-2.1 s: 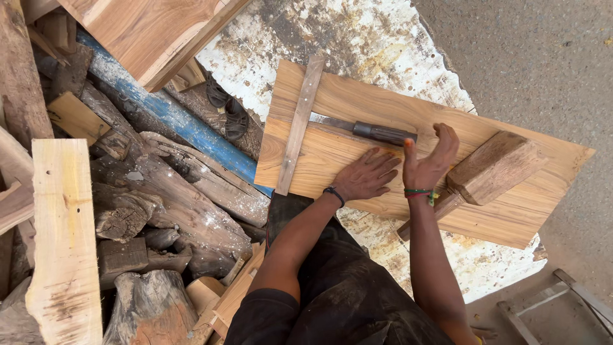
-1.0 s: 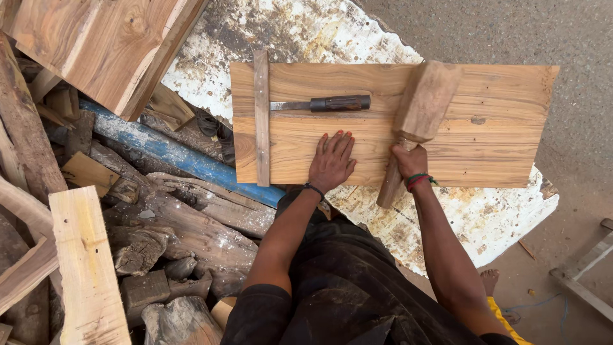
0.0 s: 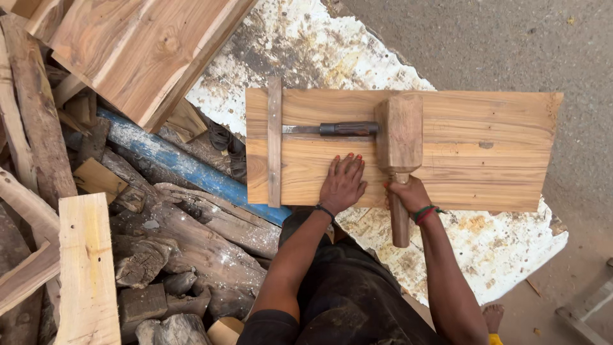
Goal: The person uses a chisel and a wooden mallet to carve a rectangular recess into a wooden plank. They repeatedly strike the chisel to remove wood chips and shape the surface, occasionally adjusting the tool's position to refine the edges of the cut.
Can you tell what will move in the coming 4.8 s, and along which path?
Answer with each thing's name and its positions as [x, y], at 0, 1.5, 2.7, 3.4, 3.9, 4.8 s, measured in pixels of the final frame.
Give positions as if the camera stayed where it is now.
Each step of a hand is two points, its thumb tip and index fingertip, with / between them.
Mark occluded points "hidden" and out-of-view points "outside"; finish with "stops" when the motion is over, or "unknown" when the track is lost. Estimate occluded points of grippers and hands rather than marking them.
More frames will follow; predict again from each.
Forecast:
wooden mallet: [400, 153] [460, 149] [547, 178] [528, 173] [526, 162] [453, 156]
right hand: [386, 180]/[392, 180] [431, 173]/[430, 171] [507, 175]/[500, 178] [484, 171]/[472, 177] [485, 169]/[475, 174] [426, 176]/[448, 179]

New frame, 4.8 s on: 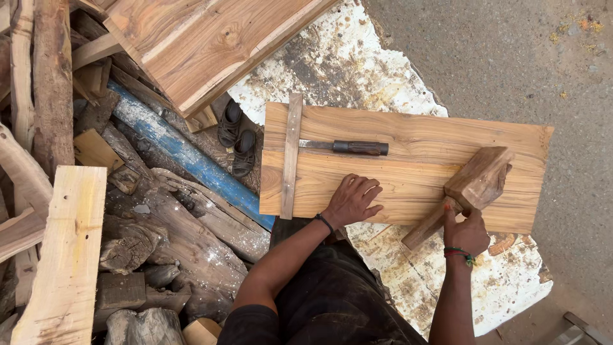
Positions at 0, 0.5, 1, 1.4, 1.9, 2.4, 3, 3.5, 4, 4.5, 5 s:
wooden mallet: [467, 189] [506, 171] stops
dark-handled chisel: [343, 147] [356, 141] [351, 139] [352, 139] [354, 139] [353, 139] [358, 140] [350, 131] [352, 132] [352, 135] [349, 137]
left hand: [382, 202]/[378, 182] [394, 153]/[391, 142] [394, 155]/[390, 145] [400, 165]/[393, 149] [397, 160]/[390, 149] [401, 167]/[392, 154] [400, 159]/[393, 149] [406, 151]/[393, 140] [402, 159]/[396, 147] [402, 153]/[395, 142] [400, 159]/[391, 145]
right hand: [445, 204]/[464, 211] [423, 141]/[435, 136] [422, 142]/[434, 134] [424, 141]/[436, 133] [426, 138]/[440, 130] [427, 134]/[440, 128] [428, 129]/[440, 122] [427, 123]/[440, 114] [429, 123]/[442, 117] [432, 128]/[445, 122] [425, 128]/[437, 122]

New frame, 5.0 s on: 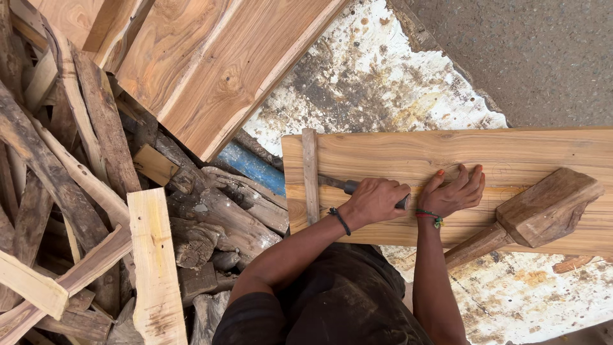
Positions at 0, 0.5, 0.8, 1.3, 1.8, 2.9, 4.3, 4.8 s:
dark-handled chisel: [353, 188] [355, 177] [354, 178] [353, 180] [356, 180] [219, 234] hidden hidden
thin wooden strip: [310, 182] [310, 182] [310, 182] [310, 182] [310, 182] [310, 182] [310, 182] [272, 162]
left hand: [405, 214]/[398, 197] [408, 189]/[400, 178] [407, 192]/[402, 178] [404, 204]/[399, 193] [405, 191]/[399, 179] [238, 222]/[226, 223] [306, 165]/[306, 160] [303, 162]/[299, 156]
right hand: [447, 170]/[462, 165] [448, 167]/[465, 164] [451, 164]/[469, 160] [456, 165]/[473, 162] [466, 168]/[486, 167] [358, 214]/[372, 197] unknown

